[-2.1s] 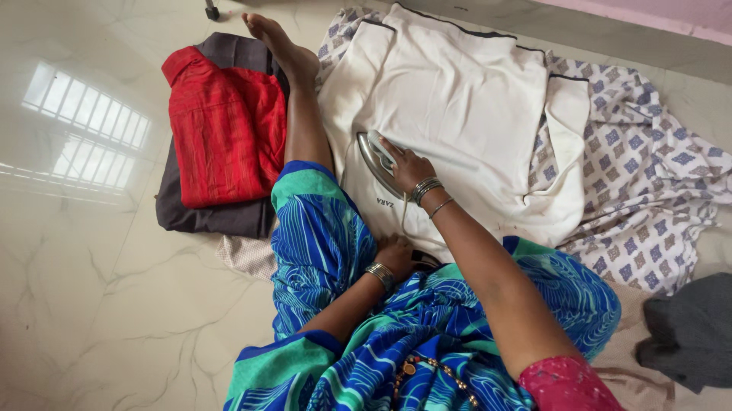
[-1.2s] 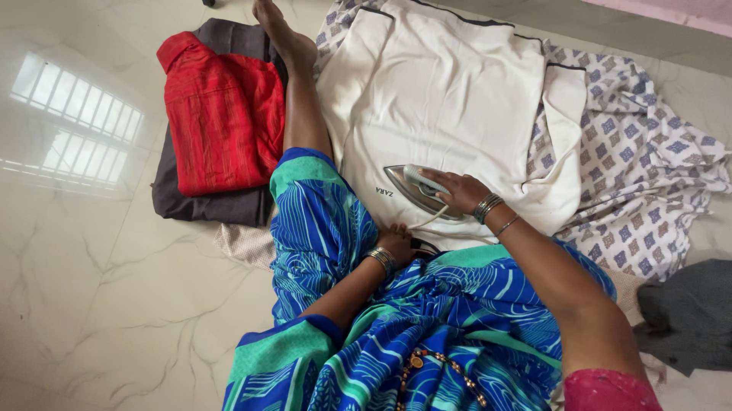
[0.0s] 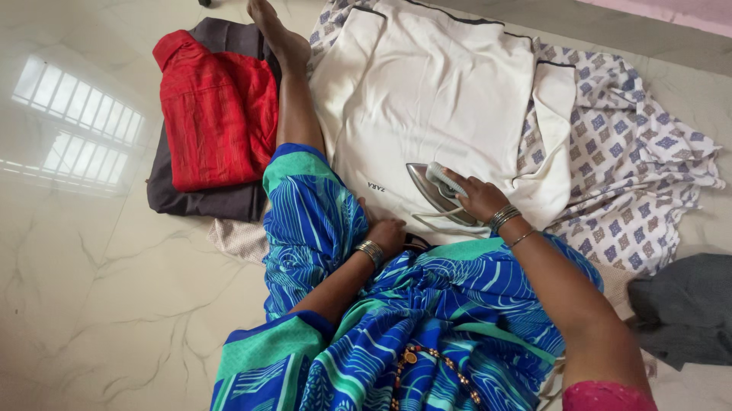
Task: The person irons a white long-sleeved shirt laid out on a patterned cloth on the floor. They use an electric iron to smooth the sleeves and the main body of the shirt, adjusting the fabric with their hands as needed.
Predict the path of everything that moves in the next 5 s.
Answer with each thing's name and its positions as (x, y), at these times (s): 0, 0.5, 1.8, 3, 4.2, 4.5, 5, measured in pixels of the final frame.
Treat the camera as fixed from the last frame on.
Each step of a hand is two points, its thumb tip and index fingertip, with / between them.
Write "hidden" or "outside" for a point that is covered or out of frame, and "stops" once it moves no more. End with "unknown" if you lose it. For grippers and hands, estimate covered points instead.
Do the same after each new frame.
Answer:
silver electric iron with pale handle: (445, 193) (425, 165) (432, 166) (480, 180) (471, 148) (499, 167) (444, 178)
left hand: (405, 233)/(403, 222) (404, 239)/(405, 217) (401, 225)/(406, 205) (404, 232)/(406, 225) (415, 235)/(407, 230) stops
right hand: (457, 199)/(445, 168) (438, 171)/(428, 139) (440, 173)/(438, 141) (486, 178)/(501, 150) (474, 141)/(488, 115) (503, 161)/(524, 136) (448, 179)/(460, 144)

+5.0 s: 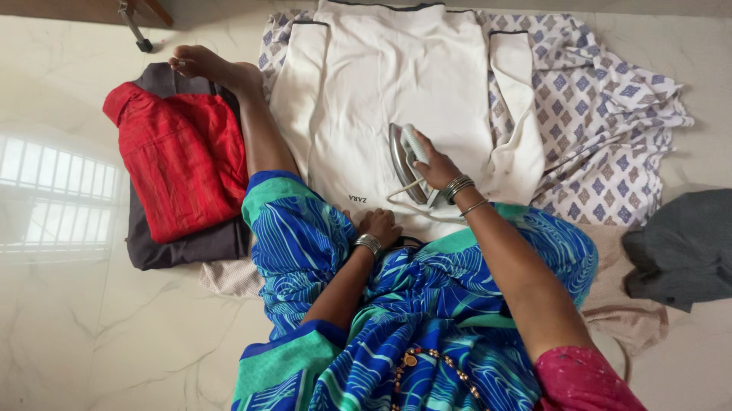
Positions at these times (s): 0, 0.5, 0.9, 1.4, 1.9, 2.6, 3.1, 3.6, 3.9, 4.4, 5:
silver electric iron with pale handle: (412, 164) (375, 135) (366, 120) (446, 122) (463, 152) (458, 124) (456, 103) (460, 122) (465, 125) (463, 109) (458, 94)
left hand: (401, 228)/(392, 224) (400, 231)/(394, 222) (397, 226)/(392, 220) (398, 229)/(391, 223) (397, 231)/(390, 226) (411, 223)/(400, 189) (414, 224)/(400, 189) (412, 222)/(399, 188) (402, 203)/(393, 182) (414, 194)/(410, 170) (422, 199)/(409, 170)
right hand: (416, 164)/(419, 127) (377, 138)/(366, 106) (369, 118)/(360, 88) (447, 117)/(453, 84) (464, 148)/(477, 114) (460, 123)/(470, 90) (457, 101)/(468, 67) (465, 131)/(475, 84) (470, 129)/(481, 89) (469, 116)/(475, 75) (463, 101)/(470, 59)

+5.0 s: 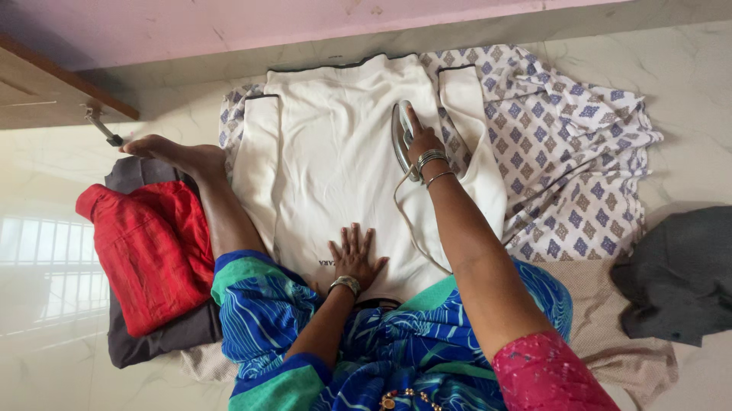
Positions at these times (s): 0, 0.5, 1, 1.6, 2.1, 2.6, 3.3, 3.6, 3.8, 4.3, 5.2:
silver electric iron with pale handle: (408, 140) (422, 167) (423, 173) (420, 174) (372, 166) (321, 224) (327, 188) (328, 178) (328, 181) (325, 215) (345, 168)
left hand: (387, 258)/(370, 228) (391, 260)/(374, 227) (374, 208)/(368, 202) (434, 166)/(421, 163) (374, 151)/(366, 147) (324, 217)/(305, 206) (327, 176)/(305, 157) (329, 164)/(306, 147) (327, 168)/(306, 149) (327, 206)/(310, 182) (345, 154)/(327, 135)
right hand: (416, 146)/(413, 105) (427, 172)/(427, 132) (420, 204)/(434, 206) (424, 224)/(445, 200) (378, 291)/(372, 286) (370, 262)/(374, 246) (384, 236)/(393, 207) (383, 235)/(391, 206) (381, 232)/(389, 203) (375, 227)/(383, 198) (381, 232)/(390, 204)

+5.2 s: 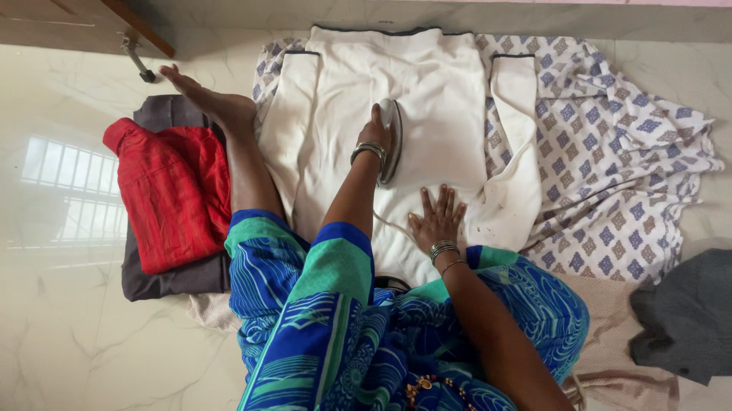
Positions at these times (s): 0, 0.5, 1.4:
silver electric iron with pale handle: (385, 142) (352, 175) (339, 153)
left hand: (389, 126)/(373, 102) (351, 165)/(333, 140) (341, 135)/(316, 122)

